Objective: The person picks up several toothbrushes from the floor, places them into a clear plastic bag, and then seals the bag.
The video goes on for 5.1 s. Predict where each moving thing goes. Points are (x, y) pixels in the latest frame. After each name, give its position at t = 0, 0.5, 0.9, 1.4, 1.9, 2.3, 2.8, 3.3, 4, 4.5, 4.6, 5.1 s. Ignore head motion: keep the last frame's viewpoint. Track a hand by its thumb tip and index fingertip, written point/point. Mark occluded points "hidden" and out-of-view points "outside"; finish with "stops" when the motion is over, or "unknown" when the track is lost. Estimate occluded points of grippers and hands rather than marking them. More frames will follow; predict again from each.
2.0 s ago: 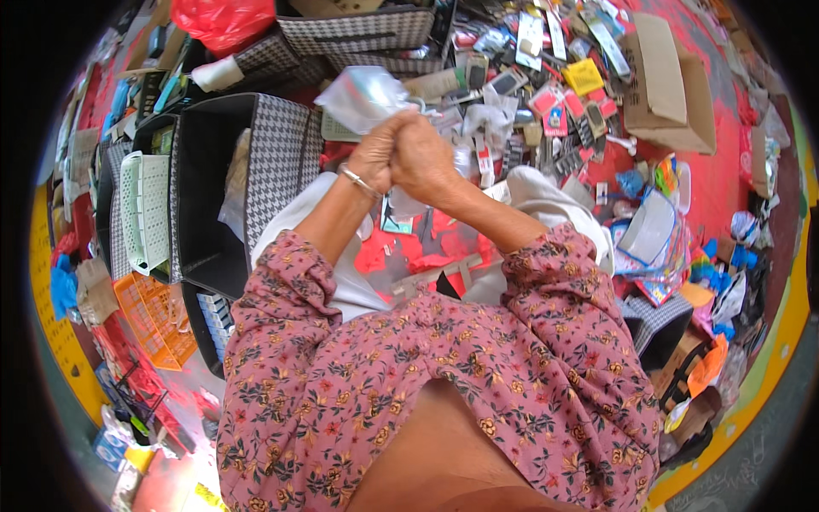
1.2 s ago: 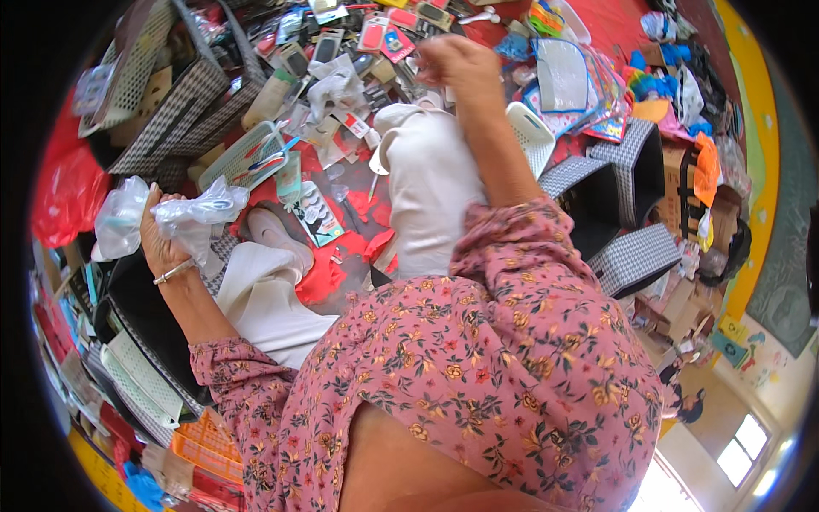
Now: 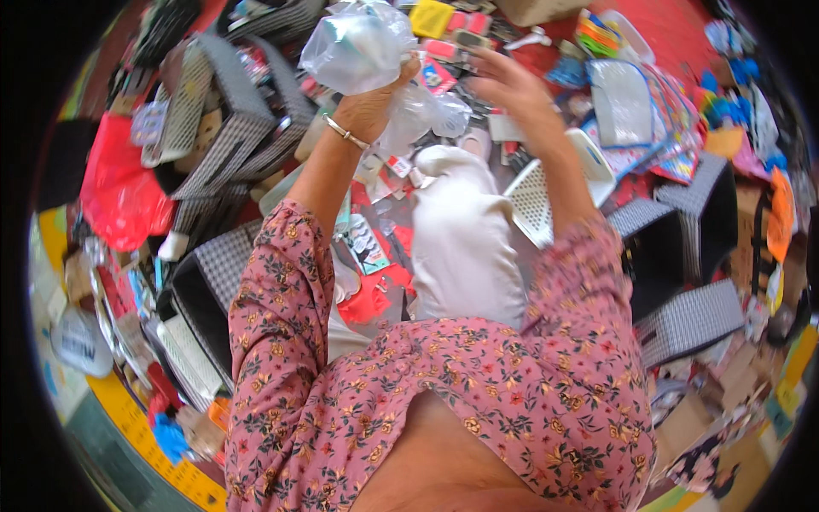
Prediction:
bundled clear plastic bag with items inside: (361, 51) (521, 56) (545, 187) (573, 180) (542, 177) (547, 180) hidden hidden hidden hidden hidden hidden
left hand: (394, 70)/(399, 55) (466, 56)/(490, 57) (316, 144)/(336, 135) (304, 202)/(315, 198) (316, 212)/(325, 209) (311, 209)/(322, 206) (229, 199)/(229, 189) (206, 225)/(207, 215) (210, 221)/(213, 208) (207, 228)/(212, 213) (209, 226)/(213, 211) (169, 281)/(174, 272)
right hand: (480, 87)/(477, 68) (507, 101)/(518, 95) (557, 197)/(557, 188) (567, 195)/(568, 187) (532, 174)/(539, 180) (532, 188)/(535, 191) (508, 84)/(515, 95) (329, 163)/(331, 162) (372, 157)/(378, 156) (373, 217)/(379, 207) (375, 222)/(380, 210) (340, 172)/(352, 171)

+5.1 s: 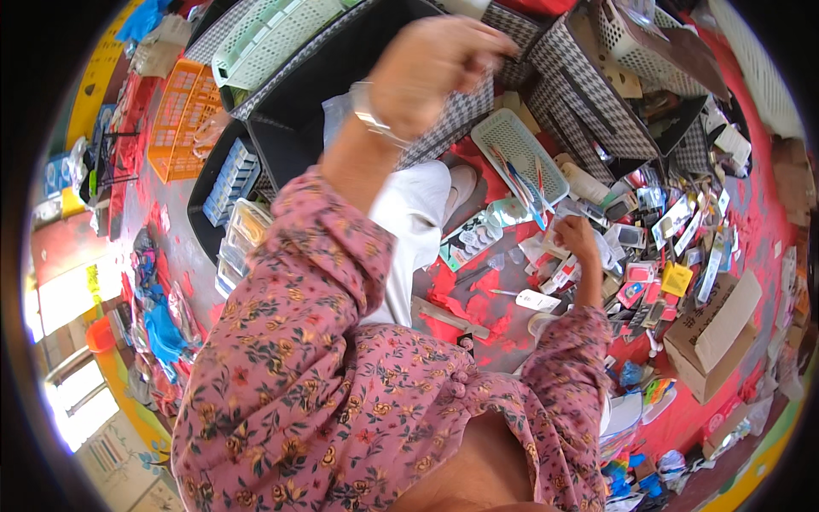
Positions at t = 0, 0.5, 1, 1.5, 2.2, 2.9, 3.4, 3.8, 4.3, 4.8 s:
clear plastic bag: hidden hidden (378, 102) (349, 105) (343, 121) (339, 110) (545, 138) (581, 230) (588, 231) (629, 226)
crumpled whitish plastic bag: hidden hidden hidden hidden hidden (328, 130) (584, 147) (634, 255) (639, 257) (562, 133)
left hand: (491, 47)/(503, 59) (369, 138)/(367, 131) (336, 129)/(335, 125) (289, 83)/(288, 92) (361, 138)/(358, 129) (327, 105)/(332, 108) (553, 145)/(568, 138) (614, 236)/(614, 231) (623, 222)/(627, 228) (534, 121)/(535, 103)
right hand: (559, 224)/(559, 234) (588, 298)/(586, 295) (566, 290)/(566, 289) (571, 267)/(570, 263) (558, 292)/(562, 285) (551, 286)/(556, 280) (608, 233)/(597, 227) (617, 250)/(620, 247) (642, 262)/(642, 260) (663, 268)/(662, 262)

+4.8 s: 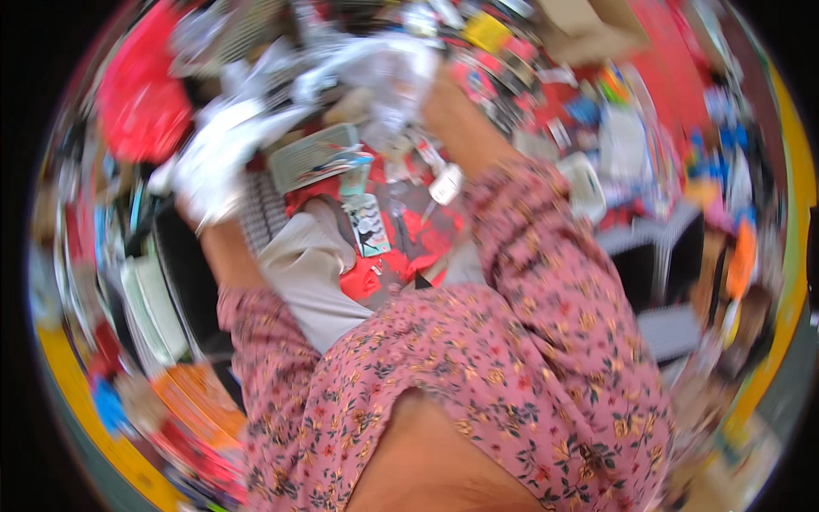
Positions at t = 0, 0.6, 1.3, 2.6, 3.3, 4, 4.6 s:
clear plastic bag: (365, 77) (311, 89) (367, 84) (318, 171) (333, 164) (327, 172) (347, 159)
crumpled whitish plastic bag: (220, 154) (206, 309) (221, 301) stops
left hand: (232, 162)/(223, 157) (213, 282)/(209, 286) (282, 129)/(301, 115) (273, 109)/(276, 104) (316, 145)/(322, 117) (298, 139)/(292, 86) (315, 144)/(306, 86)
right hand: (389, 49)/(380, 49) (341, 89)/(334, 89) (339, 80)/(328, 71) (328, 130)/(322, 120) (335, 88)/(344, 100) (345, 40)/(342, 72) (360, 59)/(358, 60)

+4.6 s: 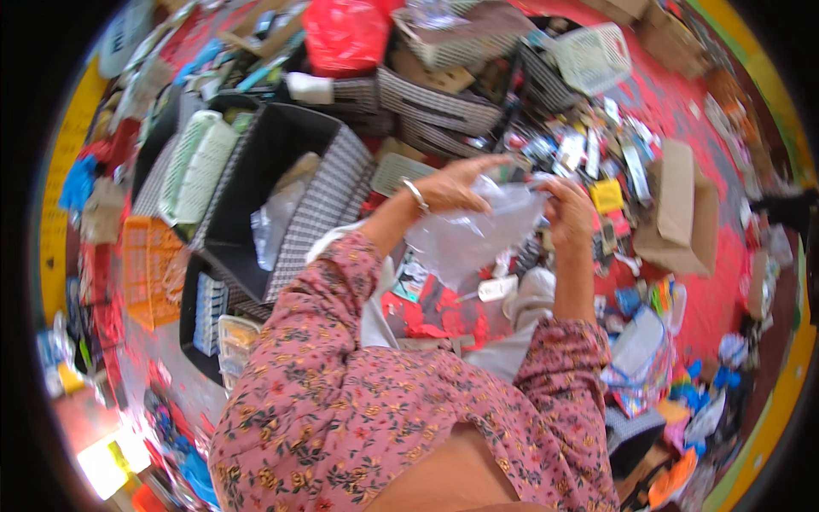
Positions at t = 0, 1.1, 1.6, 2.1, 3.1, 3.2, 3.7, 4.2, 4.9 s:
clear plastic bag: (476, 228) (472, 222) (480, 209) (508, 166) (524, 171) (535, 169) (496, 169) (510, 200) (515, 164)
left hand: (492, 214)/(511, 164) (489, 175)/(493, 134) (478, 165)/(476, 131) (505, 167)/(516, 178) (468, 158)/(492, 148) (472, 165)/(496, 156) (465, 143)/(518, 166) (511, 172)/(523, 179) (465, 145)/(465, 146)
right hand: (555, 182)/(552, 180) (502, 202)/(504, 193) (511, 195)/(509, 203) (503, 187)/(506, 180) (456, 196)/(472, 154) (466, 188)/(488, 147) (486, 176)/(505, 145) (533, 163)/(533, 144) (587, 173)/(590, 157)

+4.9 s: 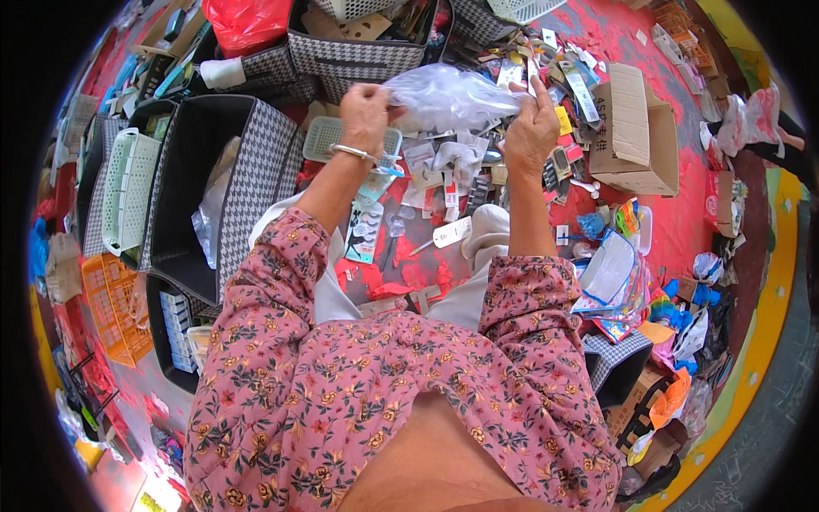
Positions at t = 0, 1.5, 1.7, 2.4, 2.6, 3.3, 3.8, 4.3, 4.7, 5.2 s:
clear plastic bag: (450, 99) (439, 131) (450, 126) (409, 147) (394, 124) (288, 127) (298, 128) (302, 129) (309, 130) (384, 96)
bunch of red, white and teal toothbrushes: hidden hidden hidden hidden hidden (379, 145) (381, 144) (384, 150) (388, 141) (485, 90)
left hand: (392, 89)/(393, 89) (409, 110)/(388, 109) (391, 114)/(384, 111) (392, 106)/(394, 109) (350, 105)/(353, 106) (254, 103)/(235, 89) (259, 103)/(238, 88) (260, 104)/(241, 87) (267, 106)/(250, 90) (358, 99)/(351, 80)
right hand: (532, 98)/(534, 83) (484, 93)/(486, 94) (515, 107)/(513, 101) (464, 91)/(461, 82) (455, 80)/(450, 68) (382, 155)/(382, 153) (388, 150)/(389, 147) (397, 162)/(402, 161) (397, 151)/(401, 150) (482, 91)/(471, 99)

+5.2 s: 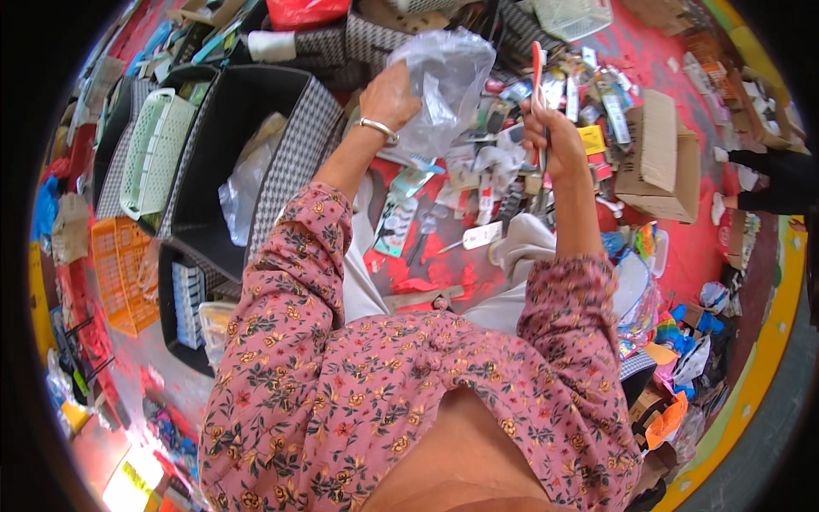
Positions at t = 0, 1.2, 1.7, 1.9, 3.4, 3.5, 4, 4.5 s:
clear plastic bag: (439, 92) (525, 119) (550, 121) (560, 140) (501, 111) (489, 106) (476, 84) (483, 90)
bunch of red, white and teal toothbrushes: (539, 102) (530, 126) (532, 141) (539, 138) (481, 93) (464, 90) (448, 64) (434, 57)
left hand: (413, 91)/(408, 72) (449, 142)/(463, 140) (481, 154)/(487, 151) (500, 204)/(503, 206) (491, 115)/(502, 111) (478, 102)/(486, 99) (467, 88)/(473, 83) (457, 72)/(464, 74)
right hand: (537, 103)/(525, 109) (531, 112)/(528, 117) (559, 109)/(547, 104) (540, 120)/(548, 107) (513, 117)/(496, 114) (550, 105)/(512, 101) (514, 140)/(508, 140) (526, 204)/(522, 196)

